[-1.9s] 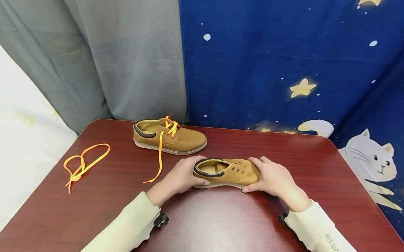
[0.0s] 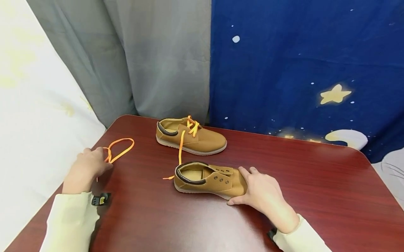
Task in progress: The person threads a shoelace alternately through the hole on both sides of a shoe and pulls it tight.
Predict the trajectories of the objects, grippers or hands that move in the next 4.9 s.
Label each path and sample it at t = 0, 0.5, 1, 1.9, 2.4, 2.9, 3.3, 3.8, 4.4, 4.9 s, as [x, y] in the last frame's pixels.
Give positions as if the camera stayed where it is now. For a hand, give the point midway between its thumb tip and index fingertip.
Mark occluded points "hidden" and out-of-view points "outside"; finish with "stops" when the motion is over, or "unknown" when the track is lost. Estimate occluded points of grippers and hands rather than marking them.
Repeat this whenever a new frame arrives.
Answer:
tan leather shoe: [211, 181] [211, 180] [211, 180] [222, 177] stops
orange shoelace: [111, 155] [112, 157] [130, 164] [185, 186] [227, 197] [232, 206] [230, 204] [231, 208] stops
left hand: [101, 160] [99, 169] unknown
right hand: [231, 185] [230, 186] [231, 186] [227, 177] [221, 199] [224, 205] [225, 203] [226, 202] [227, 190] [229, 192]

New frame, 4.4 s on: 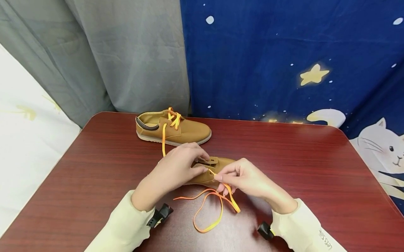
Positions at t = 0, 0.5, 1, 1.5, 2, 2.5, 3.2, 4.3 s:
orange shoelace: [217, 198] [218, 199] [218, 198] [218, 198] [217, 196] [216, 195] [214, 195] [211, 188]
left hand: [204, 167] [205, 175] [204, 174] [198, 175] [205, 176] [206, 159] [214, 167] [208, 140]

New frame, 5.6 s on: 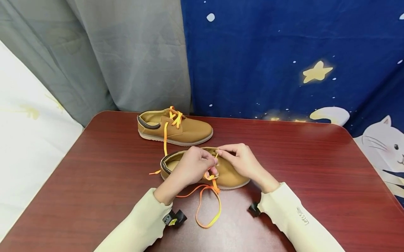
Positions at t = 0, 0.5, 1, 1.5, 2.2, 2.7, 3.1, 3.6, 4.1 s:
orange shoelace: [213, 189] [213, 189] [213, 188] [213, 188] [213, 187] [213, 186] [213, 182] [212, 179] [213, 179]
right hand: [213, 152] [213, 153] [210, 150] [212, 137] [210, 142] [214, 119] [217, 106] [223, 95] [218, 94]

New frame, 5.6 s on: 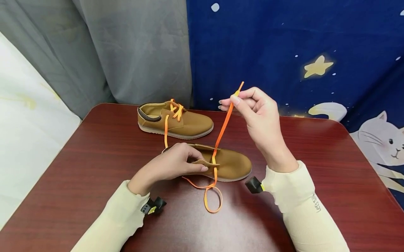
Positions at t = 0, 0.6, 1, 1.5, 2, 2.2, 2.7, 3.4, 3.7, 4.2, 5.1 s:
left hand: [202, 171] [202, 169] [202, 169] [202, 168] [200, 167] [200, 166] [192, 159] [202, 164] [203, 161] [199, 151] [186, 139]
right hand: [229, 99] [219, 121] [215, 144] [210, 158] [211, 159] [209, 165] [206, 171] [203, 172] [201, 171] [218, 158] [215, 170]

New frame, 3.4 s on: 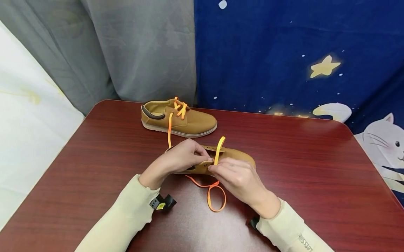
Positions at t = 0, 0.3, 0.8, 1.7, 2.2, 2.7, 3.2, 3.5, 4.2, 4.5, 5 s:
left hand: [206, 163] [207, 160] [203, 150] [191, 137] [176, 127] [169, 125] [178, 129] [184, 134] [186, 141] [187, 148] [188, 148]
right hand: [207, 171] [206, 170] [223, 158] [219, 169] [220, 169] [219, 169] [219, 168] [220, 166] [198, 189] stops

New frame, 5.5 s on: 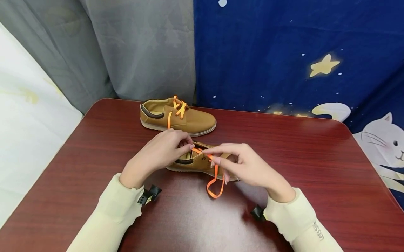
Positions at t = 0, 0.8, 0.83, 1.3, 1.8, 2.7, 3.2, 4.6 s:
orange shoelace: [215, 169] [213, 160] [213, 160] [213, 159] [213, 158] [213, 158] stops
left hand: [188, 147] [204, 134] [205, 133] [207, 139] [206, 144] [205, 144] [205, 143] [209, 150]
right hand: [205, 159] [212, 143] [211, 144] [209, 138] [211, 135] [213, 138] [212, 138] [210, 142]

